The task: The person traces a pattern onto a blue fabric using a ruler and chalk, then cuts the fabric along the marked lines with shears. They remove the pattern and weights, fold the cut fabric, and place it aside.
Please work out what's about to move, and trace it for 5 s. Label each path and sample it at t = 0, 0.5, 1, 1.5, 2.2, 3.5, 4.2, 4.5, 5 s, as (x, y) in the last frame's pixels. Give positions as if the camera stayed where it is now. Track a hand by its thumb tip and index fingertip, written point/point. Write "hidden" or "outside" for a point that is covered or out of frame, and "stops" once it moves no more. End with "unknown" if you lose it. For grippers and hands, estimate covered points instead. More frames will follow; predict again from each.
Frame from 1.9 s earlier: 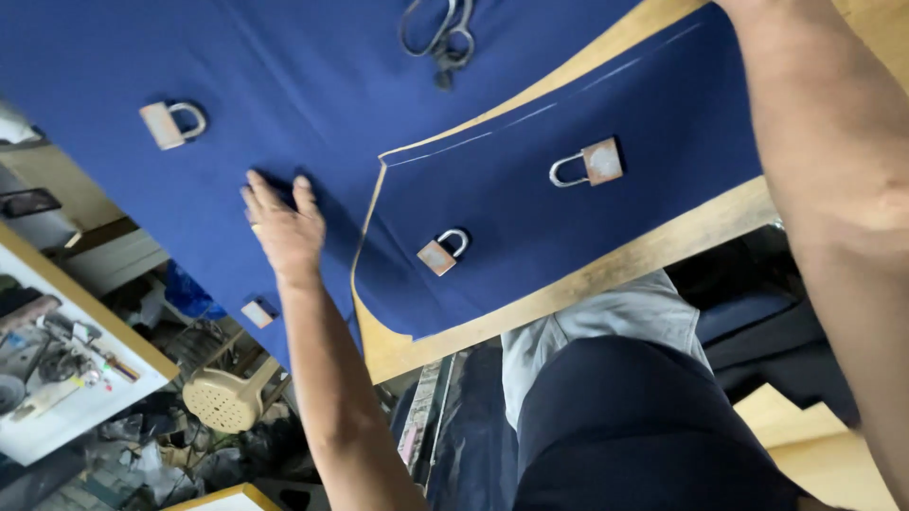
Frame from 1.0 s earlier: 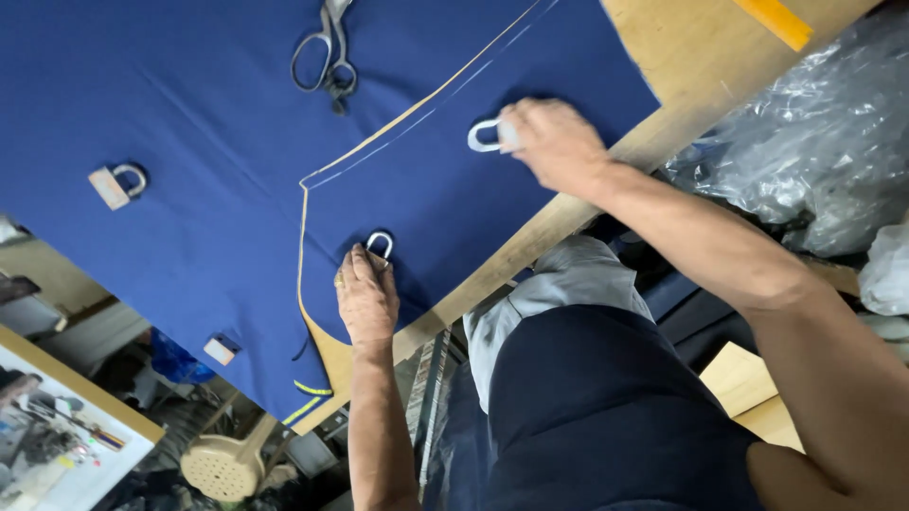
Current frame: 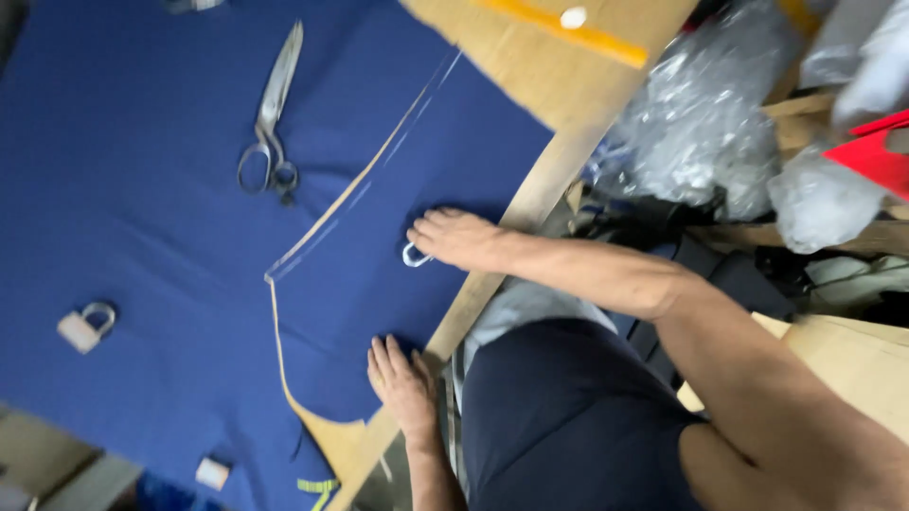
cut blue fabric piece with chalk line: (405, 227) (405, 227) (405, 227) (421, 250) (416, 258) (479, 207) outside outside hidden
small metal padlock: (420, 251) (578, 33) hidden hidden outside stops
large silver padlock: (428, 248) (586, 36) hidden hidden outside stops
left hand: (412, 353)/(388, 338) (417, 355)/(394, 337) (387, 380)/(363, 386) (346, 398)/(328, 418) (397, 321)/(385, 310) (495, 249)/(470, 245) outside outside outside
right hand: (434, 243)/(409, 233) (601, 54)/(604, 32) (566, 64)/(570, 44) (549, 111)/(552, 106) (518, 156)/(523, 151) (500, 231)/(508, 227) (381, 485)/(370, 467) (361, 468)/(358, 444) (356, 462)/(362, 435)

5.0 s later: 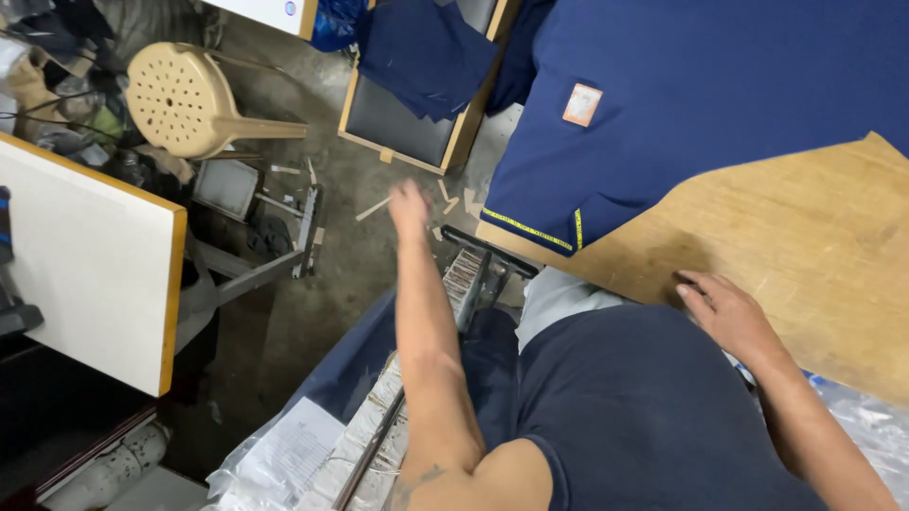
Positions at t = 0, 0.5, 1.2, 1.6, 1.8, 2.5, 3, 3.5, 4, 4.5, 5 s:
large blue fabric sheet: (696, 78) (696, 78) outside outside outside stops
small rectangular metal weight: (582, 104) (582, 104) (582, 104) (582, 104) (582, 104) (593, 68) outside hidden hidden hidden hidden
left hand: (407, 182)/(416, 189) (430, 215)/(435, 213) (702, 263)/(685, 239) (716, 267)/(704, 243) (655, 234)/(636, 210) (622, 64)/(603, 34) outside outside outside outside outside
right hand: (681, 288)/(679, 276) (713, 293)/(707, 284) outside outside unknown

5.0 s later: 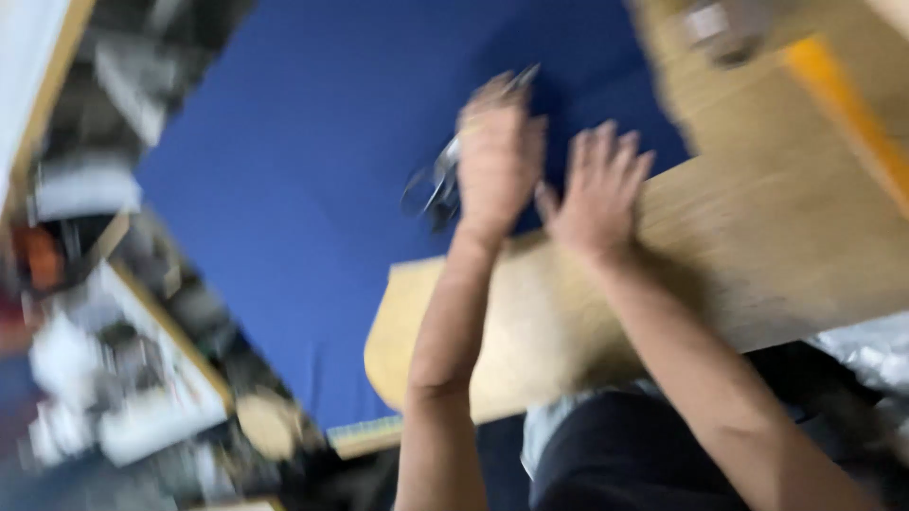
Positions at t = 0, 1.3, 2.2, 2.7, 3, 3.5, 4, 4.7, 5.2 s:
large blue fabric sheet: (355, 142) (381, 244) (419, 281) (428, 292) (426, 279) (435, 228) stops
small rectangular metal weight: hidden hidden hidden hidden hidden hidden hidden (646, 19) (471, 114)
medium rusty padlock: (709, 20) (709, 20) (709, 20) (709, 20) (709, 20) (709, 20) (709, 20) (610, 1) (444, 103)
left hand: (536, 126)/(526, 98) (337, 427)/(324, 432) (379, 460)/(389, 459) (366, 466)/(363, 470) (327, 440)/(305, 444) (426, 379)/(411, 368) (720, 126)/(728, 71) (635, 63)/outside (479, 140)/(445, 98)
right hand: (546, 183)/(588, 133) (557, 236)/(597, 190) (608, 301)/(666, 262) (622, 329)/(657, 307) (610, 358)/(666, 318) (608, 340)/(656, 304) (660, 326)/(684, 293) (671, 319)/(693, 287) (662, 326)/(688, 289)

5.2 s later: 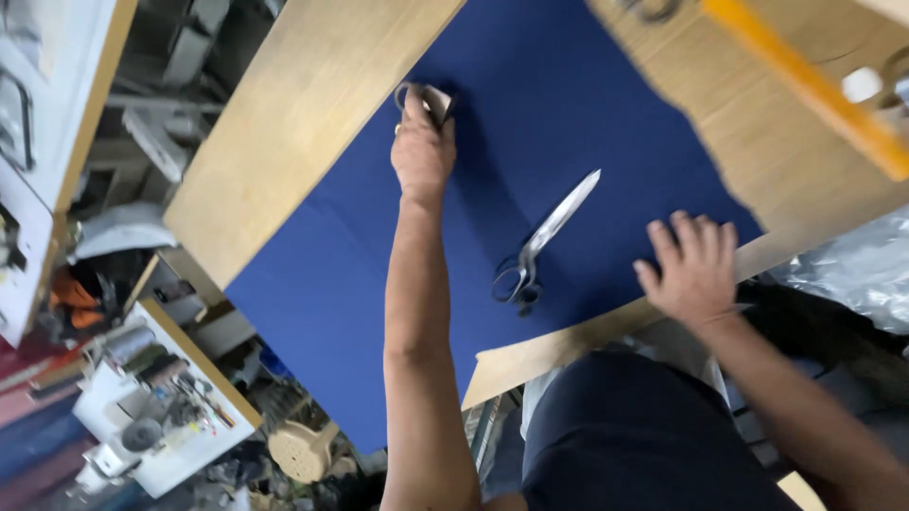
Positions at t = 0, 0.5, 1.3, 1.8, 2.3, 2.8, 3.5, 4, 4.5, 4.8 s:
large rusty padlock: (649, 7) (649, 7) (649, 7) (525, 113) (351, 408) (343, 418) stops
medium rusty padlock: (413, 99) (292, 295) (289, 306) stops
tailor's shears: (537, 244) (537, 244) (537, 244) (537, 244) (537, 244) (537, 244) (537, 244) (541, 229) (736, 107) (812, 83)
left hand: (449, 126)/(412, 93) (303, 295)/(284, 304) (605, 32)/outside (522, 118)/(499, 85) (354, 404)/(334, 406) (366, 420)/(351, 411) (483, 347)/(473, 327) (544, 252)/(530, 249) (747, 124)/(727, 115) (877, 91)/(838, 38)
right hand: (638, 262)/(655, 223) (617, 269)/(629, 235) (633, 258)/(648, 221) (634, 261)/(652, 225) unknown

